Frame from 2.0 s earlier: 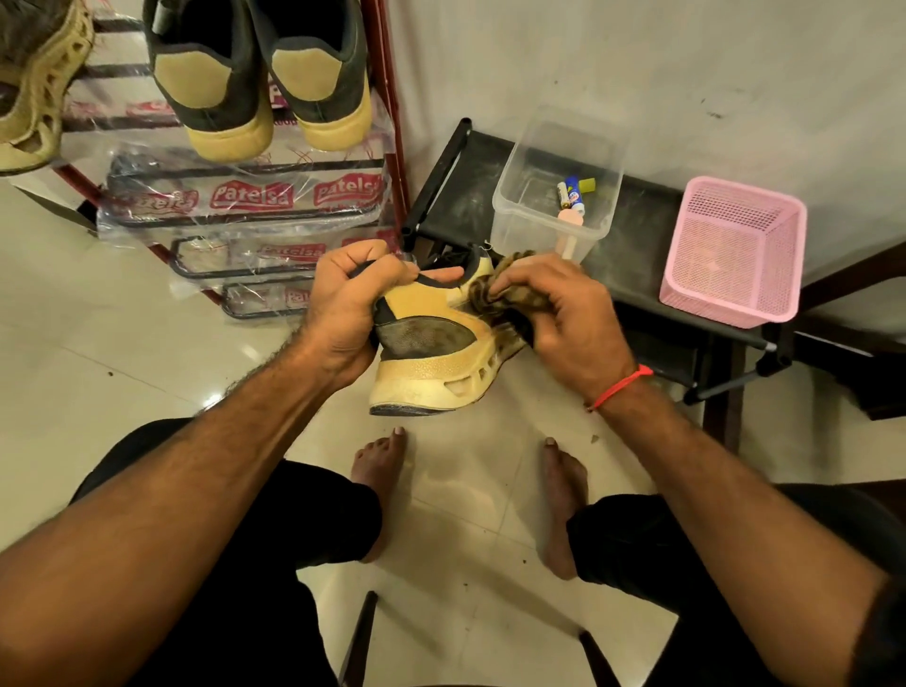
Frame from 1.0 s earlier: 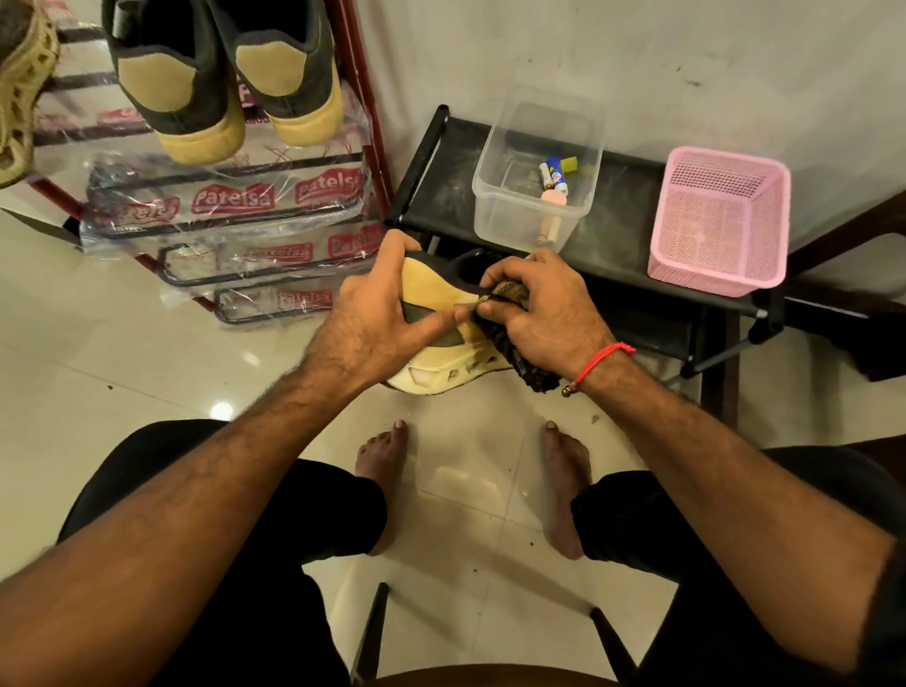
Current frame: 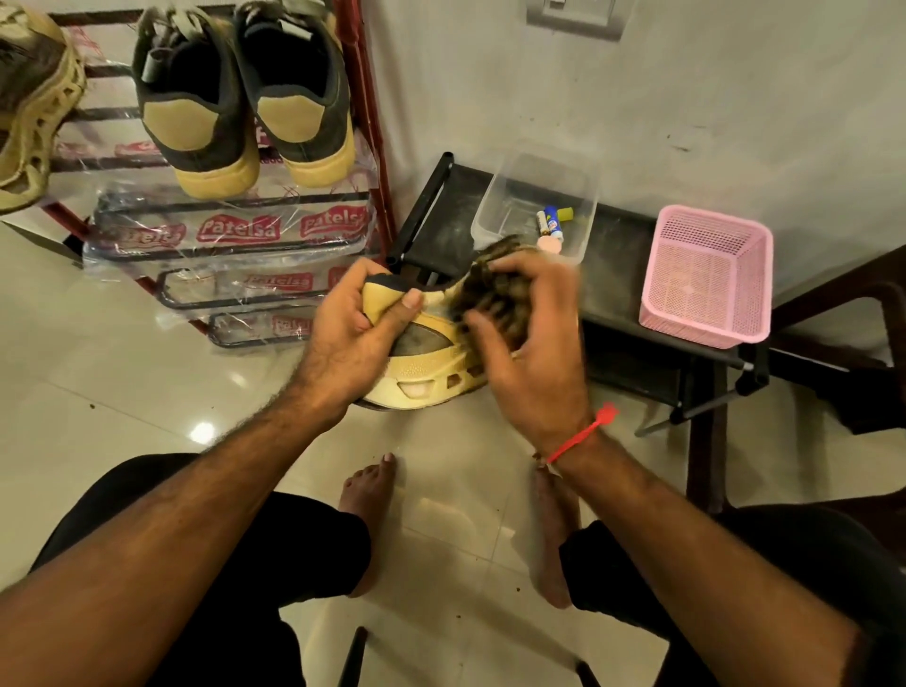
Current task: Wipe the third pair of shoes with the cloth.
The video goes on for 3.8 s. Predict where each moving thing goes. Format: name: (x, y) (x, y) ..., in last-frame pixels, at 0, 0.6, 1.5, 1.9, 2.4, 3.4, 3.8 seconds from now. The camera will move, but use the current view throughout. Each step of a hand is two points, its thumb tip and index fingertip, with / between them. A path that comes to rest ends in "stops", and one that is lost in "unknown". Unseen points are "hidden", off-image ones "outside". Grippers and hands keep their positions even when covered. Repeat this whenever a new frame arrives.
yellow and grey chunky sneaker: (439, 344) (439, 364) (450, 338) (437, 414) (421, 431) (377, 402) (384, 377)
brown and black striped cloth: (495, 295) (448, 312) (587, 284) (540, 404) (472, 411) (427, 407) (451, 375)
left hand: (417, 298)/(406, 290) (427, 308)/(416, 296) (408, 294)/(388, 289) (428, 355)/(413, 334) (450, 336)/(424, 342) (349, 264)/(328, 317) (334, 264)/(315, 303)
right hand: (474, 324)/(496, 274) (461, 340)/(452, 299) (579, 324)/(574, 251) (503, 410)/(486, 374) (446, 359)/(448, 374) (418, 430)/(391, 382) (450, 400)/(417, 363)

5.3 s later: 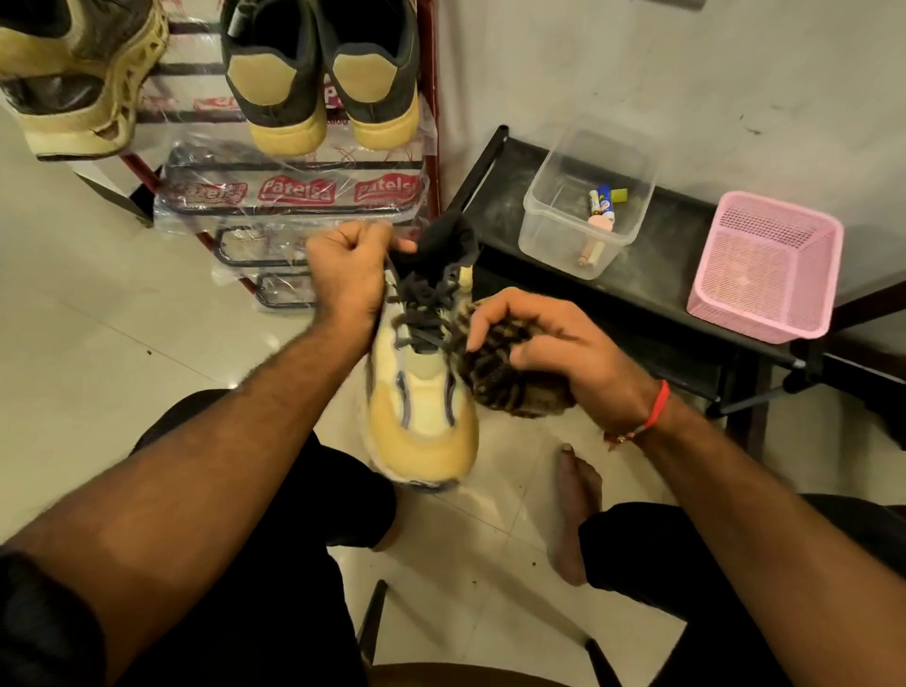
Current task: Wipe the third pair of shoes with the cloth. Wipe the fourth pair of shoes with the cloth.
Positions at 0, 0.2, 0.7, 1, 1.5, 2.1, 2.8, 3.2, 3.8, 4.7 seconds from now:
yellow and grey chunky sneaker: (422, 354) (434, 360) (505, 358) (497, 337) (302, 269) outside (187, 25) (183, 87) stops
yellow and grey chunky sneaker: (78, 71) (78, 71) (78, 71) (78, 71) (78, 71) (78, 71) (78, 71) (78, 66) outside (519, 364)
brown and black striped cloth: (507, 368) (492, 374) (548, 349) (577, 300) (525, 248) (384, 220) (362, 198) (338, 215) (336, 216) (607, 299)
left hand: (390, 236)/(399, 265) (440, 233)/(421, 293) (487, 341)/(456, 317) (457, 348)/(431, 317) (246, 287)/(214, 272) outside (209, 47)/(164, 4) (66, 40)/(55, 64) outside (501, 300)/(515, 327)
right hand: (492, 338)/(478, 336) (437, 392)/(456, 331) (534, 336)/(528, 321) (568, 296)/(558, 279) (524, 182)/(538, 161) (380, 197)/(410, 144) (354, 184)/(380, 144) (329, 200)/(356, 159) (336, 195)/(358, 149) (596, 321)/(615, 257)

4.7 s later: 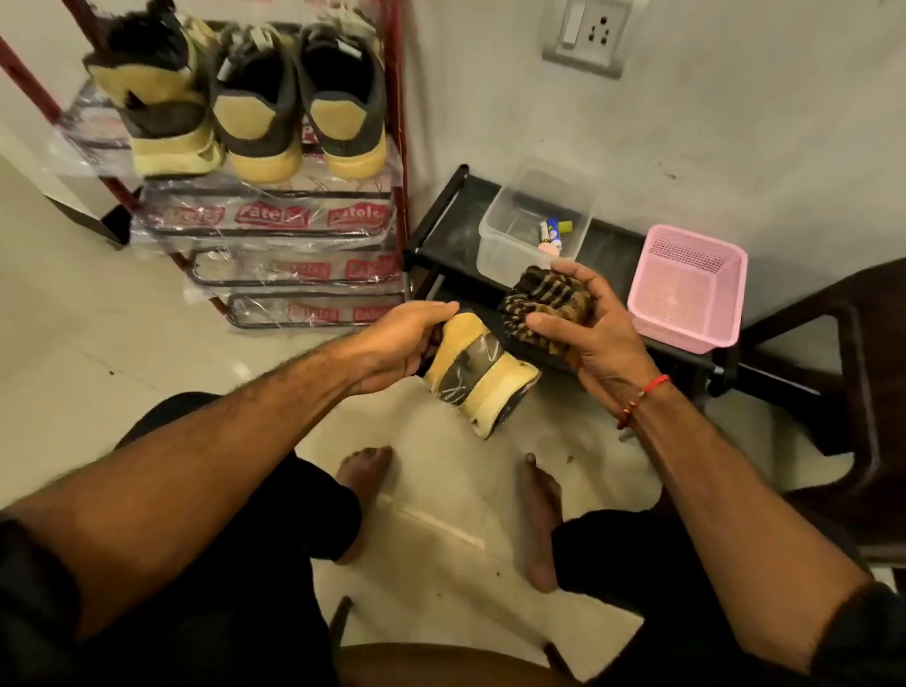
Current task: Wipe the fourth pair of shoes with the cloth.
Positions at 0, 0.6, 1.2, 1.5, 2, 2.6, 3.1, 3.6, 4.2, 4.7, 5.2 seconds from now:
yellow and grey chunky sneaker: (474, 368) (454, 315) (443, 382) (446, 353) (459, 359) (451, 328) (455, 336) (458, 344) (457, 340) (449, 326) (450, 331)
brown and black striped cloth: (544, 306) (459, 357) (467, 331) (506, 318) (498, 313) (459, 319) (500, 297) (517, 287) (488, 300) (467, 318) (488, 306)
left hand: (456, 308)/(468, 331) (449, 294)/(457, 311) (448, 303)/(464, 317) (445, 289)/(461, 303) (457, 311)/(463, 312) (437, 277)/(445, 277) (468, 304)/(466, 306) (443, 273)/(451, 278) (423, 262)/(444, 269) (404, 252)/(435, 267) (404, 254)/(431, 268)
right hand: (534, 323)/(550, 271) (466, 369)/(443, 330) (476, 348)/(451, 315) (500, 334)/(485, 299) (498, 329)/(483, 294) (464, 347)/(441, 311) (497, 313)/(491, 275) (510, 305)/(510, 266) (490, 312)/(484, 272) (469, 337)/(457, 298) (482, 323)/(476, 288)

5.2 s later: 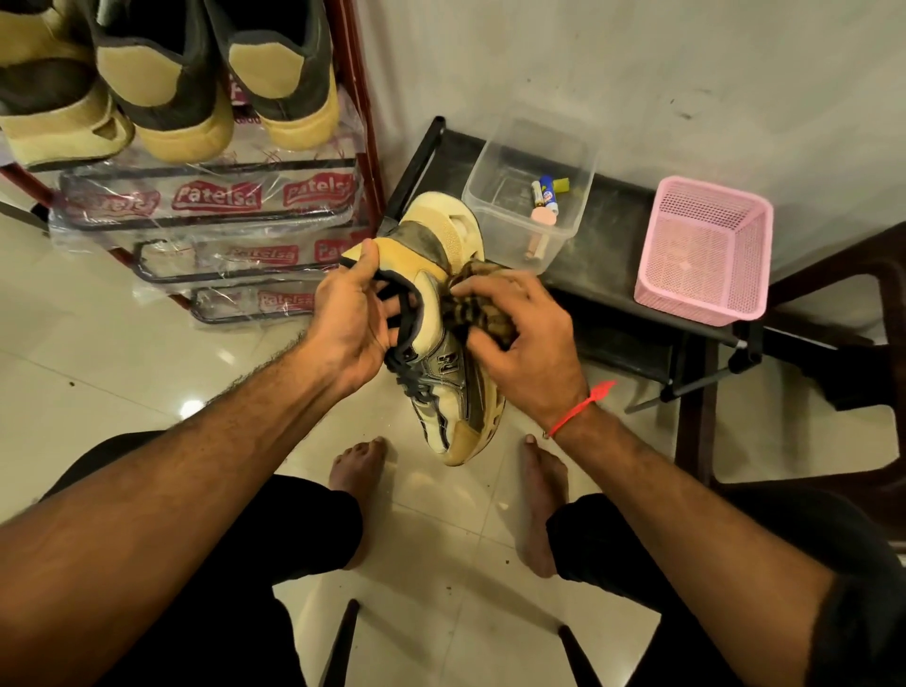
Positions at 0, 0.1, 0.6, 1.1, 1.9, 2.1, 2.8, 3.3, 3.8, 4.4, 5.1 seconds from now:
yellow and grey chunky sneaker: (436, 329) (432, 324) (445, 356) (448, 365) (438, 364) (425, 327) (418, 326) (411, 326) (430, 348) (393, 326) (388, 320)
brown and black striped cloth: (478, 303) (452, 323) (488, 291) (503, 303) (487, 304) (415, 370) (418, 364) (475, 321) (471, 308) (440, 365) (447, 351)
left hand: (371, 243)/(407, 255) (370, 244)/(408, 254) (418, 270)/(438, 275) (459, 301)/(444, 307) (430, 273)/(437, 261) (405, 260)/(420, 253) (400, 254)/(415, 250) (378, 245)/(389, 237) (401, 264)/(418, 262) (367, 245)/(383, 239) (337, 235)/(349, 234)
right hand: (473, 325)/(463, 282) (459, 341)/(443, 299) (483, 317)/(468, 271) (490, 306)/(494, 269) (476, 305)/(477, 264) (422, 394)/(389, 354) (431, 395)/(393, 359) (452, 364)/(428, 325) (457, 342)/(434, 298) (445, 392)/(415, 364) (459, 367)/(437, 339)

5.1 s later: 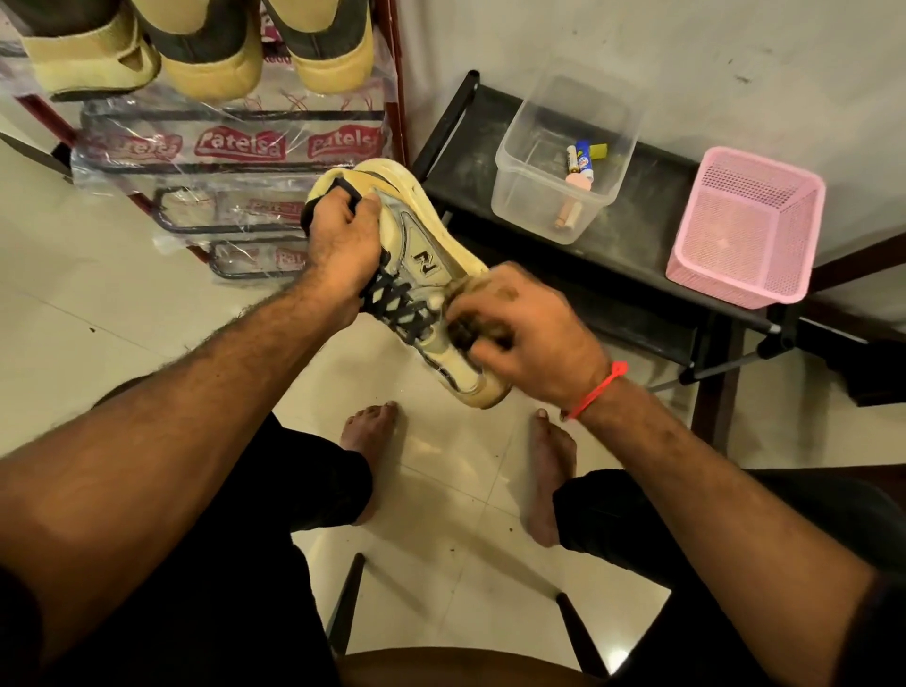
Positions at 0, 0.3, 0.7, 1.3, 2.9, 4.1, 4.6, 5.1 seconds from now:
yellow and grey chunky sneaker: (413, 280) (421, 281) (462, 300) (460, 324) (428, 285) (404, 275) (397, 281) (383, 265)
brown and black striped cloth: (474, 314) (478, 306) (529, 258) (451, 315) (481, 291) (440, 365) (458, 346) (471, 348)
left hand: (367, 187)/(379, 188) (377, 191)/(389, 193) (434, 206)/(451, 198) (442, 211)/(469, 221) (393, 159)/(421, 170) (371, 126)/(401, 182) (362, 170)/(379, 190) (322, 155)/(337, 170)
right hand: (486, 332)/(465, 302) (476, 334)/(452, 306) (517, 277)/(502, 238) (442, 350)/(417, 313) (472, 313)/(455, 292) (437, 393)/(422, 373) (455, 379)/(440, 366) (462, 371)/(441, 349)

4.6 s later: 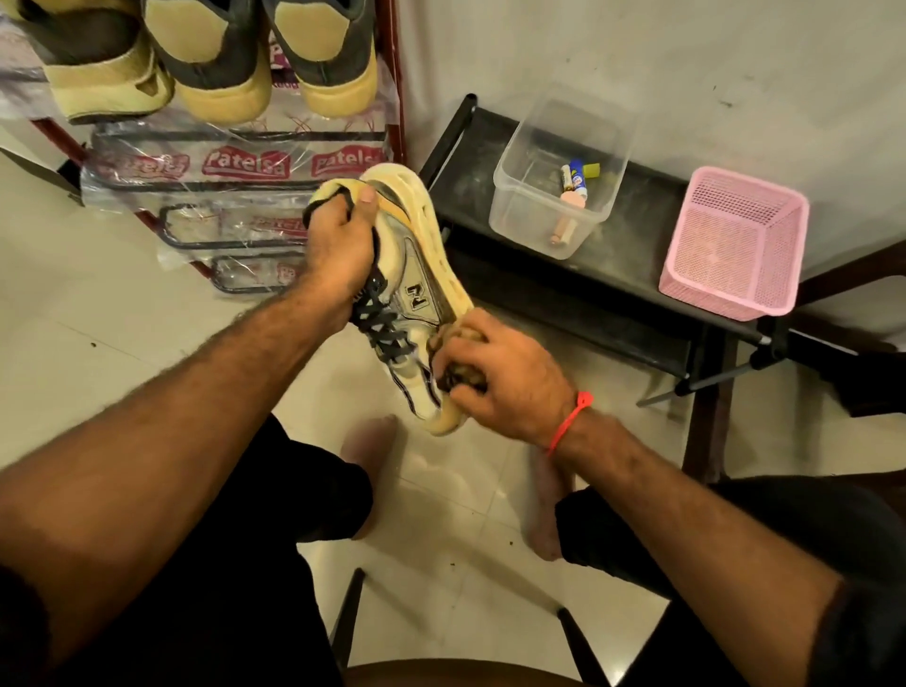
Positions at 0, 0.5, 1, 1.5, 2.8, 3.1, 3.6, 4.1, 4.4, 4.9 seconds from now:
yellow and grey chunky sneaker: (399, 295) (386, 279) (446, 284) (463, 249) (466, 257) (480, 259) (507, 260) (490, 268) (497, 280) (485, 270)
brown and black striped cloth: (459, 357) (471, 359) (556, 277) (565, 246) (492, 272) (511, 258) (484, 262) (602, 222) (539, 226) (522, 271)
left hand: (366, 189)/(382, 207) (329, 175)/(341, 189) (458, 228)/(440, 263) (484, 251)/(468, 241) (441, 225)/(446, 229) (447, 235)/(467, 241) (420, 220)/(491, 241) (421, 210)/(492, 238) (461, 232)/(504, 245) (410, 195)/(511, 238)
right hand: (457, 389)/(441, 377) (463, 381)/(442, 360) (551, 283)/(547, 243) (554, 267)/(577, 207) (498, 294)/(492, 237) (500, 293)/(503, 221) (505, 281)/(499, 214) (592, 246)/(603, 183) (559, 253)/(557, 188) (507, 279)/(519, 255)

